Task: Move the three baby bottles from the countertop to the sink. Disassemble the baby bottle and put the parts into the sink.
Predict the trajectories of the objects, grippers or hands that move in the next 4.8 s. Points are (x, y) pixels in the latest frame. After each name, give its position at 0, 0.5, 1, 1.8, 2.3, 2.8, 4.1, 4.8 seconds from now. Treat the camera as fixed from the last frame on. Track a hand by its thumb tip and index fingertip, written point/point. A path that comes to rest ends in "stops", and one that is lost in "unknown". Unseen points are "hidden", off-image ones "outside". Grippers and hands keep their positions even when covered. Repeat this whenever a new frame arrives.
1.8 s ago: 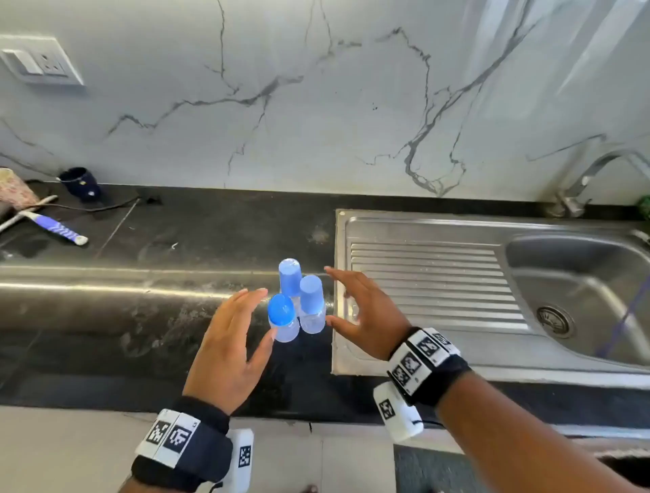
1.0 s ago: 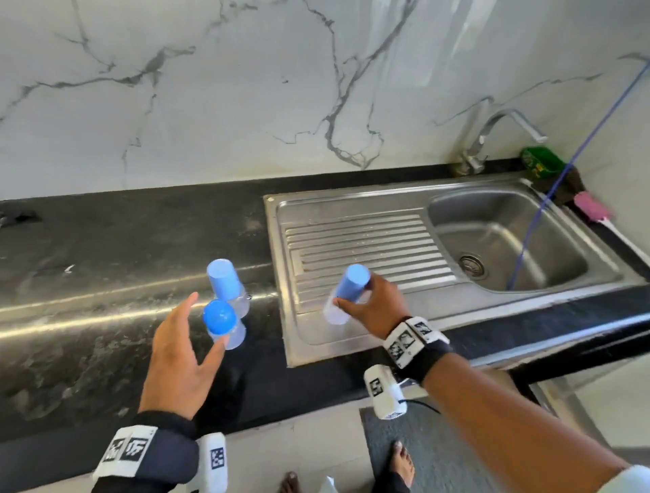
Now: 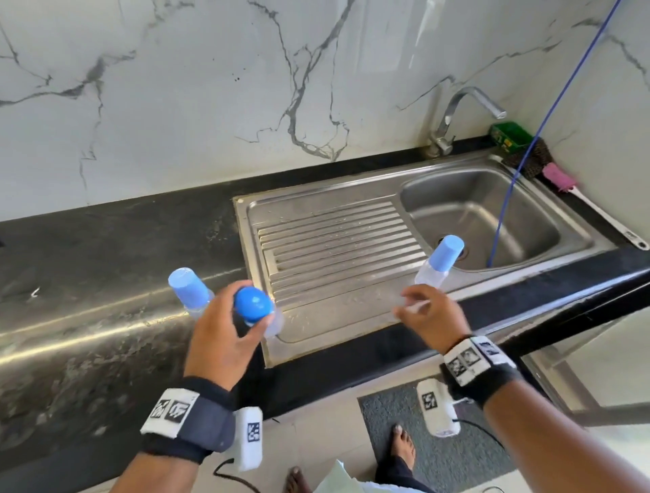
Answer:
clear baby bottle: (432, 274) (432, 274) (432, 274) (432, 274) (432, 274) (432, 274) (528, 219) (472, 203)
printed baby bottle: (266, 319) (386, 292) (403, 289) stops
clear baby bottle with blue collar: (204, 306) (204, 306) (207, 309) (322, 299) (375, 293) (373, 287) stops
light blue bottle cap: (446, 253) (446, 253) (446, 253) (446, 253) (446, 253) (446, 253) (572, 201) (480, 219)
blue domed bottle cap: (252, 303) (399, 275) (412, 273) stops
light blue bottle cap: (189, 288) (189, 288) (189, 286) (318, 274) (380, 269) (378, 274) stops
left hand: (269, 320)/(253, 288) (336, 314)/(326, 265) (210, 298)/(186, 255) (328, 295)/(315, 263) (386, 286)/(379, 258) (387, 280)/(371, 233) (594, 203)/(568, 192) (517, 180)/(498, 172)
right hand: (392, 311)/(400, 293) (383, 297)/(401, 271) (395, 292)/(413, 280) (368, 319)/(364, 304) (451, 328)/(445, 323) (473, 287)/(473, 263) (585, 178)/(574, 191) (484, 214)/(483, 205)

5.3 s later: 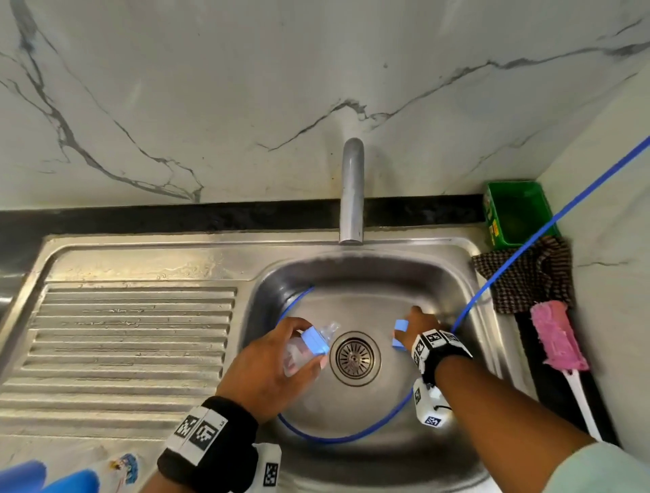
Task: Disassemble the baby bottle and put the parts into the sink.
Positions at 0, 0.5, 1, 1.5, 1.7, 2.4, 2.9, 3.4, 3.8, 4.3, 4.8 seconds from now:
clear baby bottle: (300, 353) (337, 385) (325, 433) (322, 464) (328, 445) (340, 414) (323, 334) (318, 359) hidden hidden hidden
light blue bottle cap: (401, 333) hidden hidden hidden hidden hidden (385, 328) stops
light blue screw ring: (315, 341) (356, 379) (364, 430) (369, 449) (387, 437) (390, 396) (401, 331) (379, 334) (369, 347) (353, 380) (349, 381)
clear bottle nipple: (331, 329) (374, 378) (384, 442) (403, 473) (419, 451) (413, 397) (420, 335) (395, 337) (385, 353) (368, 396) (367, 397)
left hand: (329, 361)/(311, 331) (361, 417)/(348, 354) outside/(329, 435) outside/(343, 441) outside/(324, 429) (356, 451)/(342, 382) (331, 348)/(318, 342) (312, 366)/(302, 338) (384, 353)/(373, 350) (370, 417)/(366, 387) (360, 400)/(361, 387)
right hand: (396, 328)/(415, 317) (327, 372)/(348, 383) (331, 417)/(368, 453) (347, 477)/(370, 466) (372, 410)/(395, 473) (370, 376)/(390, 411) (388, 331)/(396, 328) (365, 349)/(371, 323) (359, 370)/(358, 337) (365, 401)/(356, 368) (360, 401)/(353, 370)

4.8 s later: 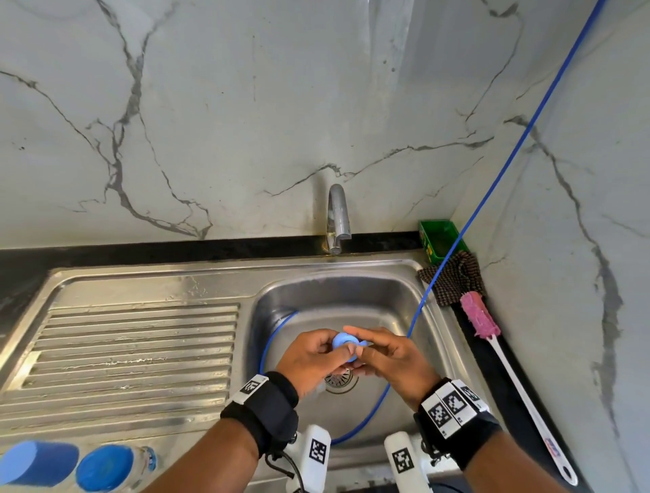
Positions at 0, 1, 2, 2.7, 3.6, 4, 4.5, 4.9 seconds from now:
printed baby bottle: (140, 462) (140, 462) (140, 462) (140, 462) (170, 433) (183, 421) (318, 350) (333, 345)
blue domed bottle cap: (105, 468) (105, 468) hidden hidden hidden (170, 403) (343, 339) (383, 335)
light blue screw ring: (345, 344) (336, 332) (309, 340) (319, 333) stops
left hand: (356, 346)/(355, 344) (342, 325)/(335, 327) (305, 336)/(309, 338) (297, 334)/(291, 327) (104, 323)/(104, 300) (111, 344)/(112, 323) (335, 379)/(312, 338) (360, 358)/(355, 335)
right hand: (356, 348)/(349, 330) (346, 325)/(338, 317) (345, 346)/(347, 341) (380, 335)/(376, 330) (113, 479)/(114, 429) (134, 438)/(150, 404) (309, 327)/(322, 332) (359, 313)/(362, 325)

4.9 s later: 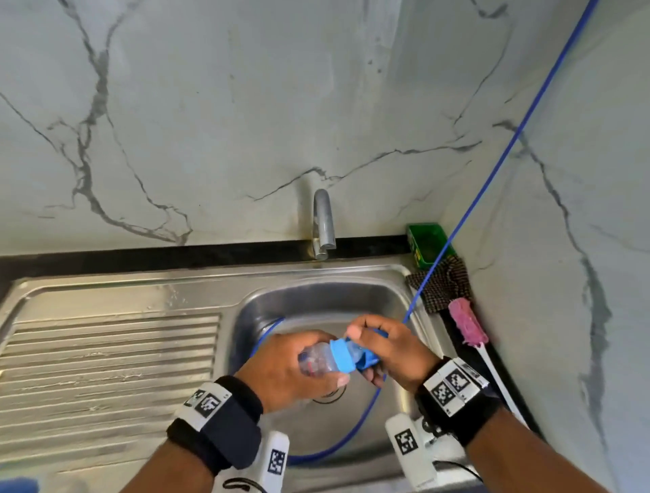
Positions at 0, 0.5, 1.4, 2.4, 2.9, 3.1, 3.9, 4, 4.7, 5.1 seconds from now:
printed baby bottle: (318, 359) (284, 362) (317, 354) (323, 346) (325, 358) (319, 355) (291, 369) (290, 371) hidden hidden
blue domed bottle cap: (370, 351) (350, 329) (331, 321) stops
bright blue screw ring: (342, 356) (298, 335) (345, 346) (359, 355) (357, 354) (354, 350) (364, 335) (360, 335) (344, 334) (347, 353)
clear bottle nipple: hidden (307, 325) hidden hidden hidden hidden (379, 338) (374, 336) (346, 334) (349, 355)
left hand: (345, 378)/(340, 352) (305, 356)/(293, 340) (336, 365)/(327, 328) (334, 368)/(315, 325) (320, 342)/(310, 331) (312, 339)/(314, 337) (287, 364)/(283, 346) (287, 363)/(282, 348) (343, 325)/(340, 324) (355, 362)/(353, 345)
right hand: (344, 328)/(348, 340) (341, 336)/(344, 323) (329, 322)/(339, 351) (346, 325)/(357, 346) (344, 330)/(350, 351) (342, 327)/(348, 347) (355, 341)/(360, 327) (350, 342)/(355, 328) (332, 353)/(333, 320) (338, 372)/(334, 342)

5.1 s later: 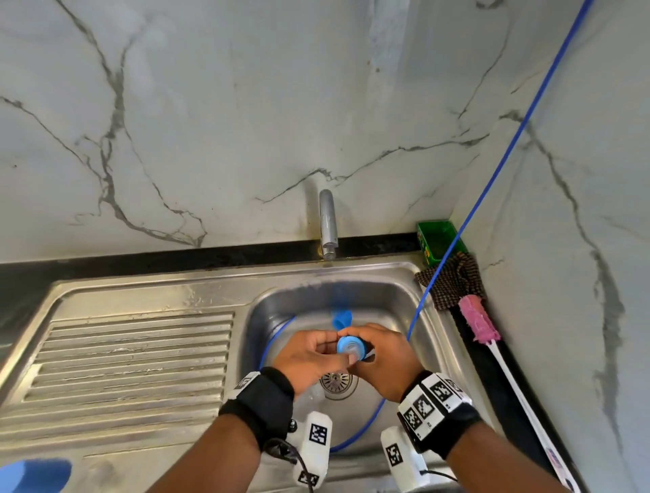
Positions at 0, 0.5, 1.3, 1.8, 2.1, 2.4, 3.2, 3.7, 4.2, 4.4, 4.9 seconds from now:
bright blue screw ring: (350, 349) (349, 360) (336, 360) (314, 370) (303, 361) (319, 354) (326, 349) (296, 350) stops
clear bottle nipple: (352, 351) hidden hidden (311, 363) (319, 359) (327, 354) (344, 344) (361, 365) hidden hidden hidden
left hand: (357, 357)/(357, 341) (348, 363)/(345, 357) (338, 364)/(337, 352) (307, 365)/(322, 354) (303, 366)/(301, 344) (312, 357)/(315, 340) (325, 343)/(330, 339) (296, 348)/(296, 346) (293, 337)/(284, 326) (292, 330)/(290, 322) (219, 344)/(222, 336)
right hand: (342, 367)/(338, 338) (337, 380)/(328, 354) (332, 363)/(332, 351) (312, 360)/(311, 348) (306, 352)/(301, 341) (323, 367)/(317, 345) (334, 356)/(330, 332) (363, 369)/(357, 361) (369, 348)/(369, 342) (368, 338)/(364, 330) (299, 364)/(291, 363)

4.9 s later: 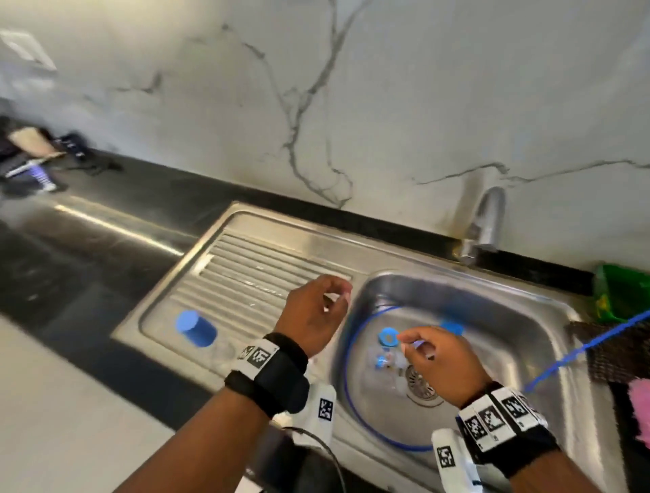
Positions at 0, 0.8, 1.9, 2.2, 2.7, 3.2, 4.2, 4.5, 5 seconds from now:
clear baby bottle with blue collar: (220, 351) (227, 335) (387, 328) (360, 331) (381, 326) (415, 363) (385, 350) (397, 355) (404, 372)
light blue bottle cap: (196, 327) (238, 312) (481, 367) (430, 365) (423, 381) (423, 381) (423, 381) (423, 381) hidden
left hand: (346, 296)/(351, 291) (187, 253)/(218, 261) (415, 332)/(420, 318) (380, 328)/(387, 311) (403, 319)/(405, 303) (434, 388)/(432, 339) (372, 372)/(382, 332) (388, 358)/(393, 329) (409, 335)/(410, 355)
right hand: (404, 350)/(398, 345) (206, 315)/(223, 300) (467, 353)/(474, 346) (419, 361)/(436, 350) (435, 348)/(444, 355) (421, 335)/(435, 353) (406, 337)/(416, 353) (422, 344)/(434, 365) (434, 358)/(442, 362)

